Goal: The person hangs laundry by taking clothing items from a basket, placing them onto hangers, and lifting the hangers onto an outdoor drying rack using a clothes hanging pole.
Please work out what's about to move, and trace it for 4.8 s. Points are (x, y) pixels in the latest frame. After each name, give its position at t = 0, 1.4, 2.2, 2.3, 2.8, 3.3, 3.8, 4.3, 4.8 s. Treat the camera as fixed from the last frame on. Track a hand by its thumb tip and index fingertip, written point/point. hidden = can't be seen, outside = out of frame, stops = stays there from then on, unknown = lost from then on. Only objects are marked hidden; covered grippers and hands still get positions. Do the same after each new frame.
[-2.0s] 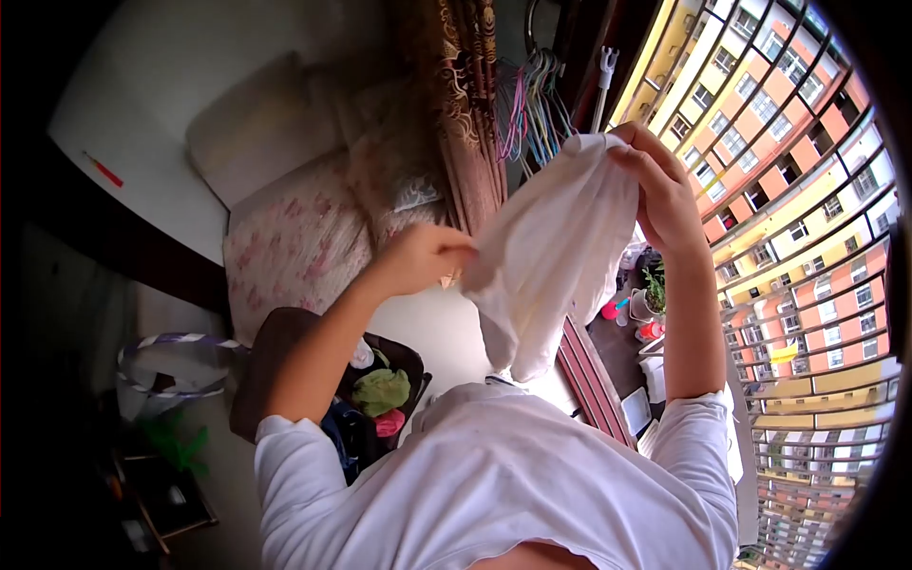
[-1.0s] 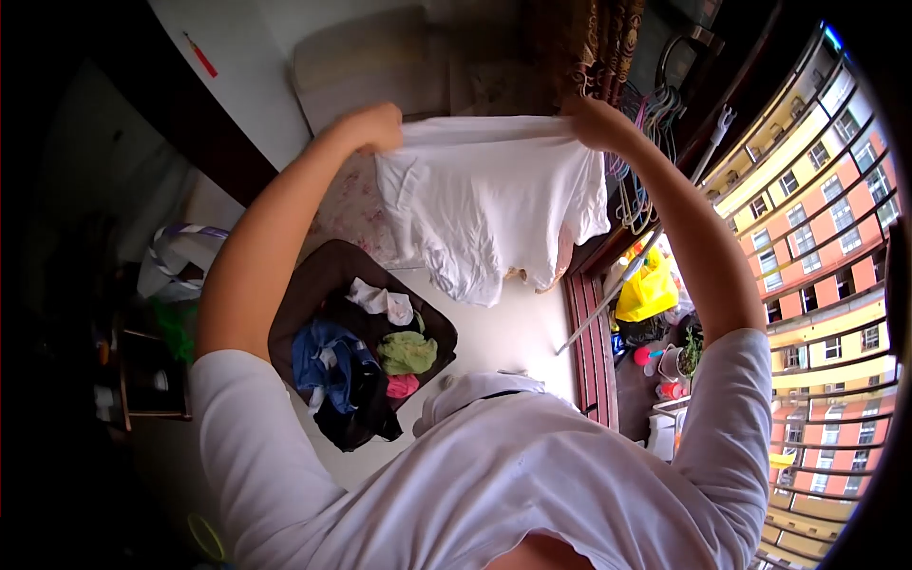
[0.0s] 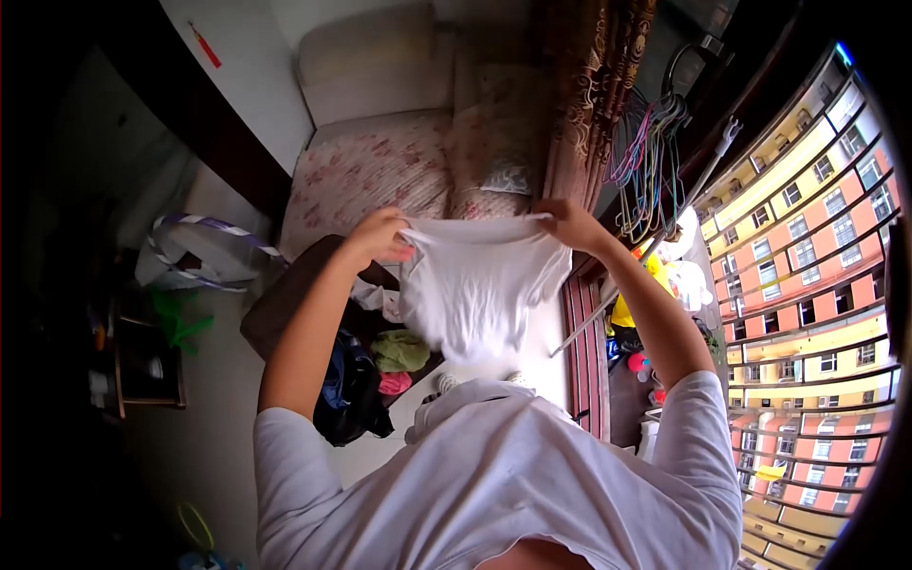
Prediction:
white T-shirt: (482, 282) (458, 263) (458, 343) (461, 354) (465, 364) (463, 361) (463, 373) (469, 369) (465, 379)
left hand: (404, 230)/(409, 230) (341, 214)/(339, 211) (434, 318)/(438, 312) (436, 328)/(441, 322) (424, 355)/(431, 344) (429, 351)/(432, 346) (429, 361)/(433, 352) (436, 362)/(440, 354) (437, 368)/(440, 357)
right hand: (541, 222)/(534, 217) (507, 217)/(509, 204) (637, 134)/(648, 143) (629, 134)/(637, 143) (691, 179)/(686, 177) (679, 157)/(680, 157) (684, 161)/(687, 165) (638, 149)/(639, 159) (650, 136)/(645, 145)

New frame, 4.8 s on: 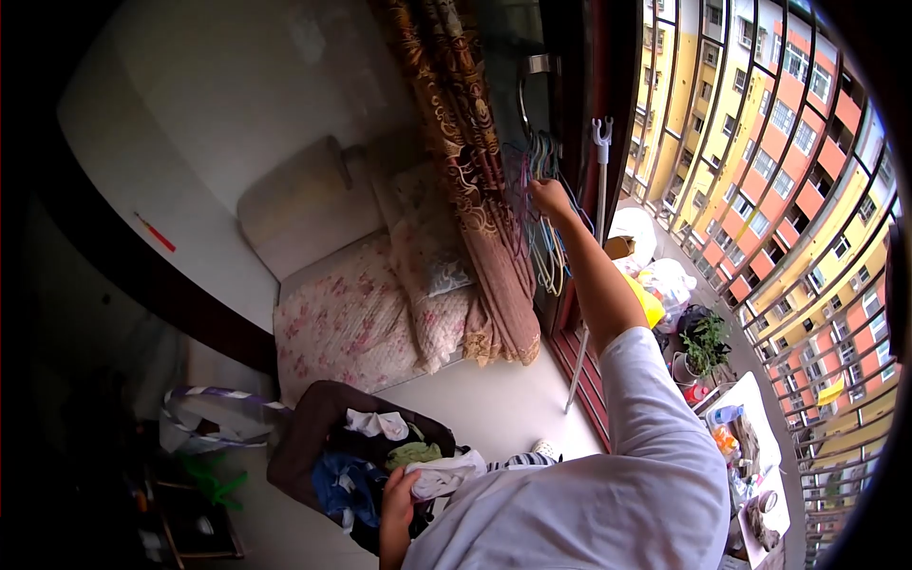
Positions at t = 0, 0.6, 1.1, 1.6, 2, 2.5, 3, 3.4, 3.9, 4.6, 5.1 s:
white T-shirt: (446, 475) (444, 462) (466, 428) (477, 418) (442, 391) (437, 372) (489, 380) (476, 380) (481, 367) (481, 329) (507, 327)
red clothes hanger: hidden (553, 183) (571, 207) (574, 208) (522, 269) (445, 333) (476, 344) (463, 344) (466, 317) (432, 300) (467, 306)
left hand: (416, 473)/(418, 463) (417, 459)/(420, 452) (449, 420)/(453, 413) (451, 399)/(454, 392) (430, 352)/(435, 348) (364, 317)/(371, 302) (396, 336)/(392, 335) (430, 328)/(423, 326) (463, 319)/(462, 290) (404, 292)/(410, 287) (442, 298)/(446, 293)
right hand: (528, 187)/(531, 196) (550, 185)/(551, 188) (565, 224)/(568, 225) (576, 290)/(579, 283) (585, 295)/(576, 310) (489, 320)/(490, 333) (485, 330)/(499, 332) (463, 326)/(483, 327) (501, 314)/(484, 287) (602, 247)/(597, 243) (599, 286)/(603, 284)

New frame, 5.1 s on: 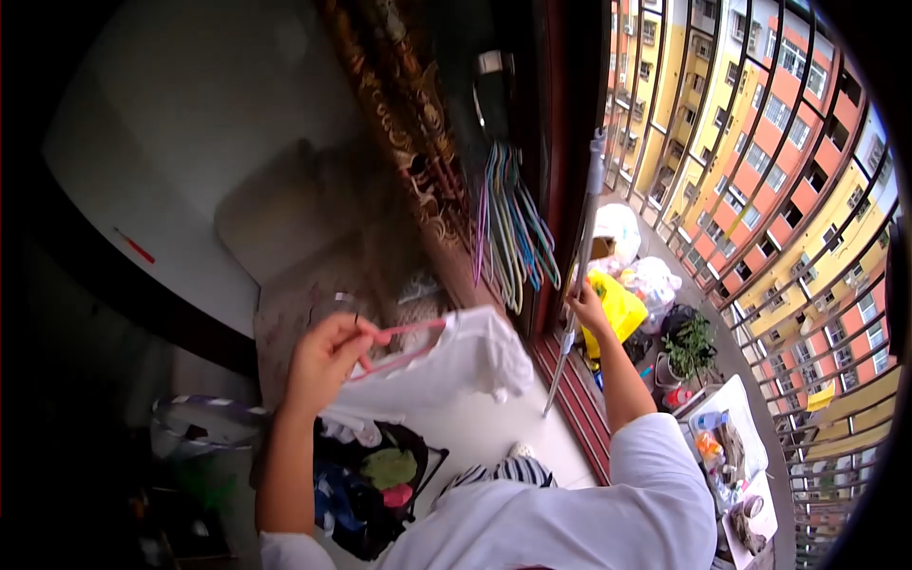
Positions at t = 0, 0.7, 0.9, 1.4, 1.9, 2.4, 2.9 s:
white T-shirt: (435, 368) (489, 511) (607, 540) (797, 538) hidden hidden hidden
red clothes hanger: (392, 346) (593, 444) (743, 478) hidden hidden hidden hidden
metal clothes hanging pole: (579, 278) (639, 469) (692, 500) (769, 520) (794, 532) hidden hidden
left hand: (366, 339)/(370, 333) (670, 386)/(656, 378) (833, 437)/(814, 425) unknown
right hand: (568, 297)/(572, 294) (611, 499)/(617, 506) (649, 525)/(651, 531) (722, 542)/(721, 546) (755, 544)/(754, 546) unknown

